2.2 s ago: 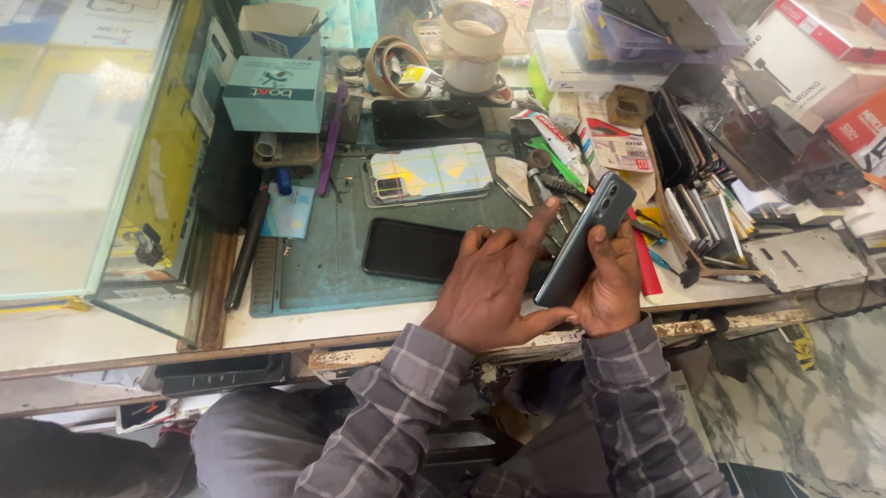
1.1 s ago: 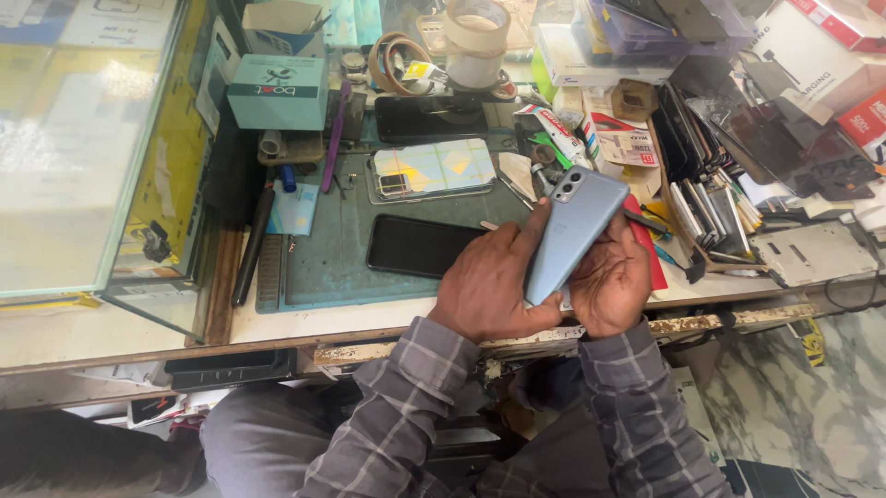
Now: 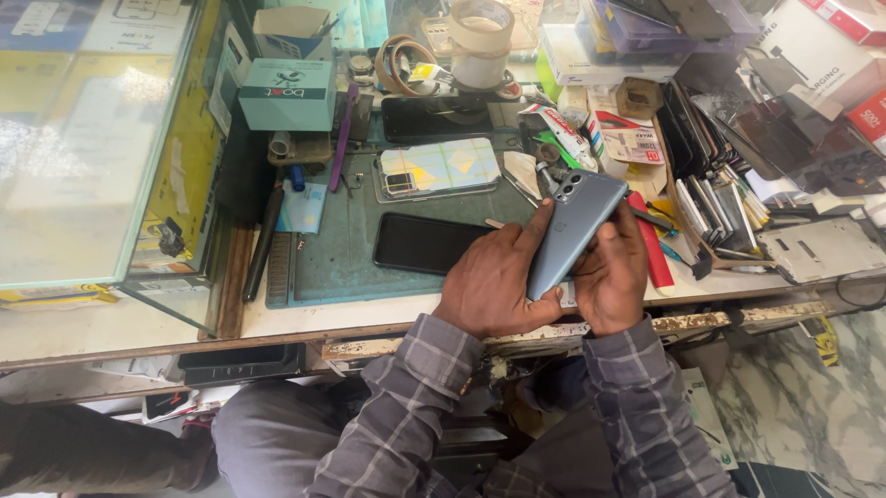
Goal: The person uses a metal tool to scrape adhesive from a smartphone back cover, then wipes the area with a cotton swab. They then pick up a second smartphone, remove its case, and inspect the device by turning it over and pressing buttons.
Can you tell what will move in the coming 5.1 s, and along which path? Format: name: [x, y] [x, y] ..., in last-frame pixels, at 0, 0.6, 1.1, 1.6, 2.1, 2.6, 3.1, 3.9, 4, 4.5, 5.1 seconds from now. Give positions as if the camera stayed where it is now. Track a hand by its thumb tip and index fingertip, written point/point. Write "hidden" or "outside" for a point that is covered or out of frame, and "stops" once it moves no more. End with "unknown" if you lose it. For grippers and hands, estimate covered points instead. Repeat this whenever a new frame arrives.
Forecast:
left hand: [554, 293]/[540, 197] [555, 296]/[531, 186] [550, 295]/[535, 186] [557, 291]/[535, 187] [550, 290]/[529, 195] [552, 285]/[523, 198] [548, 286]/[519, 201] [548, 287]/[520, 194] stops
right hand: [613, 223]/[606, 187] [580, 231]/[589, 187] [578, 233]/[586, 195] [596, 231]/[584, 195] [616, 228]/[577, 208] [594, 234]/[572, 211] [592, 234]/[574, 210] [602, 228]/[572, 214] stops

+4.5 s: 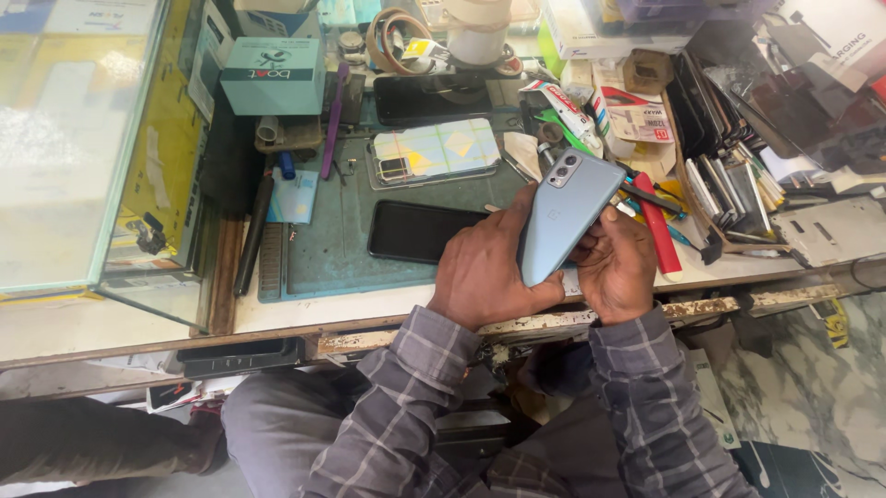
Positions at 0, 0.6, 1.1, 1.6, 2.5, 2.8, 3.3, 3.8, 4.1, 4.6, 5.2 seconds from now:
light blue smartphone: [570, 216] [571, 215] [571, 209] [614, 200] [602, 205] [599, 205] [580, 215] [512, 226] [495, 203] [511, 212] [622, 191]
black phone case: [431, 232] [431, 232] [431, 232] [431, 232] [443, 229] [443, 146] [432, 141] stops
left hand: [553, 278]/[526, 178] [554, 276]/[526, 176] [558, 276]/[523, 170] [568, 261]/[538, 169] [465, 271]/[449, 190] [465, 184]/[444, 107] [521, 220]/[512, 191] [498, 209]/[498, 201] [466, 192]/[466, 193] [480, 203]/[473, 191] [381, 136]/[340, 133]
right hand: [612, 210]/[583, 204] [616, 213]/[582, 202] [577, 227]/[570, 196] [635, 203]/[624, 172] [624, 201]/[616, 166] [621, 201]/[612, 166] [583, 216]/[595, 168] [531, 252]/[541, 194] [533, 245]/[540, 196] [539, 245]/[540, 205] [583, 218]/[583, 191]

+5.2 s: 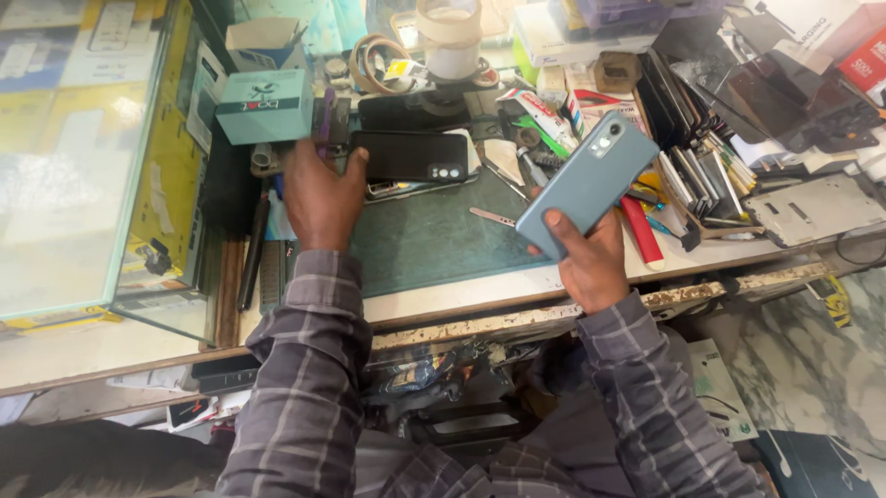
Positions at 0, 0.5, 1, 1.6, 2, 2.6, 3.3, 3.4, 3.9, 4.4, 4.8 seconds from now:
light blue smartphone: [587, 185] [588, 197] [598, 198] [595, 200] [588, 197] [550, 206] [495, 219] [494, 219] [485, 225] stops
black phone case: [407, 156] [382, 132] [381, 147] [394, 151] [390, 138] stops
left hand: [361, 151]/[323, 151] [326, 165]/[308, 137] [387, 212]/[352, 171] [371, 168]/[381, 180] [371, 169]/[342, 156] [501, 228]/[491, 198] [502, 258]/[476, 181] [499, 258]/[476, 183] [484, 255]/[457, 177] [484, 256]/[452, 177] [469, 256]/[434, 166]
right hand: [551, 214]/[553, 188] [591, 211]/[555, 187] [616, 211]/[559, 186] [606, 217]/[553, 194] [613, 211]/[553, 184] [535, 245]/[526, 192] [485, 262]/[498, 189] [484, 263]/[496, 188] [476, 263]/[484, 191] [482, 276]/[484, 197] [509, 267]/[498, 210]

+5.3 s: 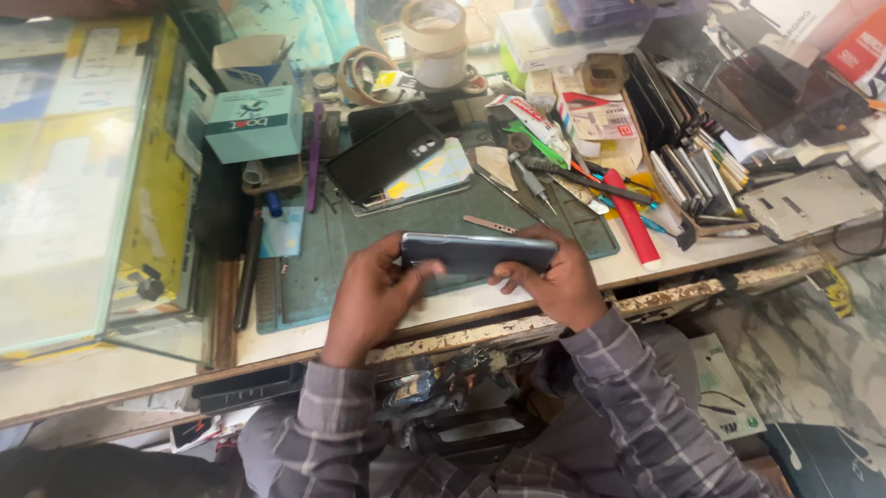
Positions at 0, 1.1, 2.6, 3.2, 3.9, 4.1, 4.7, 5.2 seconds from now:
light blue smartphone: [479, 255] [406, 247] [446, 257] [446, 257] [448, 258] [451, 255] [439, 258] [439, 258]
left hand: [444, 272]/[433, 250] [379, 244]/[347, 209] [299, 228]/[355, 214] [377, 222]/[388, 224] [415, 273]/[395, 225] [415, 275]/[404, 233] [261, 432]/[242, 417] [265, 388]/[244, 365]
right hand: [503, 266]/[505, 245] [523, 235]/[523, 223] [521, 229]/[523, 214] [521, 254]/[517, 253] [513, 263]/[510, 253] [514, 265]/[514, 245] [503, 267]/[503, 247] [502, 275]/[501, 252]

